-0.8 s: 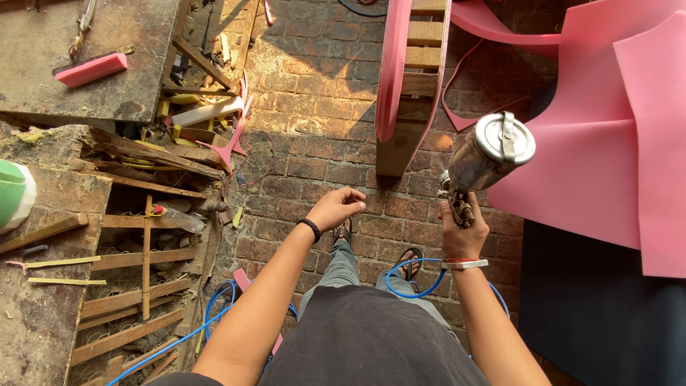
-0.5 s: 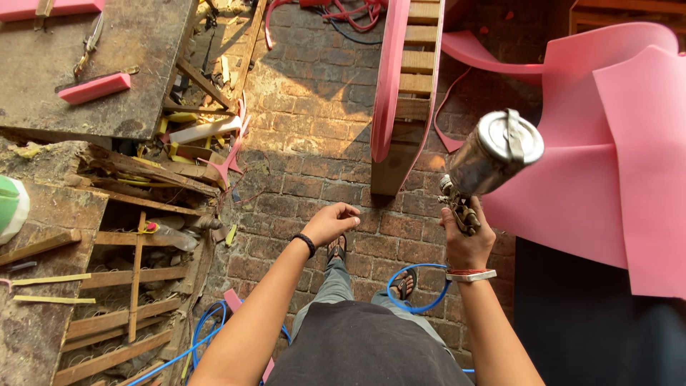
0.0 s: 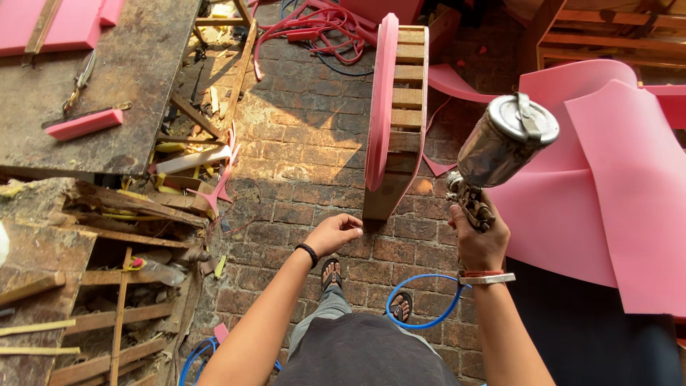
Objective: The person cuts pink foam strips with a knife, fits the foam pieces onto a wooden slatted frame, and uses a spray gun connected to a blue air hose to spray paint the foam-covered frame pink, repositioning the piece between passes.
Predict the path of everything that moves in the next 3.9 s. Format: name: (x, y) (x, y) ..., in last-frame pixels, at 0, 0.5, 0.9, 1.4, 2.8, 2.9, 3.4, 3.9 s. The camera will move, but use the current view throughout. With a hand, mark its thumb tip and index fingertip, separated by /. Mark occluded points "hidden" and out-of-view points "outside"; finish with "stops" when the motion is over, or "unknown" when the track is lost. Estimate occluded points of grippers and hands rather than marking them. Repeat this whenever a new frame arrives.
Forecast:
metal spray gun: (493, 155) (507, 137) (504, 110) (505, 93) (468, 107) (466, 110) (421, 98) (417, 100)
blue air hose: (405, 325) (377, 287) (372, 264) (355, 224) (322, 92) (322, 86) (327, 44) (329, 45)
left hand: (360, 233)/(360, 227) (352, 207)/(354, 203) (366, 176)/(369, 174) (375, 162)/(380, 161) (342, 57)/(349, 54) (345, 52)/(355, 50) (357, 27)/(366, 31) (354, 29)/(367, 35)
right hand: (454, 207)/(467, 189) (456, 179)/(466, 167) (456, 152)/(465, 143) (452, 128)/(455, 125) (413, 118)/(417, 120) (410, 118)/(415, 121) (373, 92)/(382, 99) (375, 89)/(383, 95)

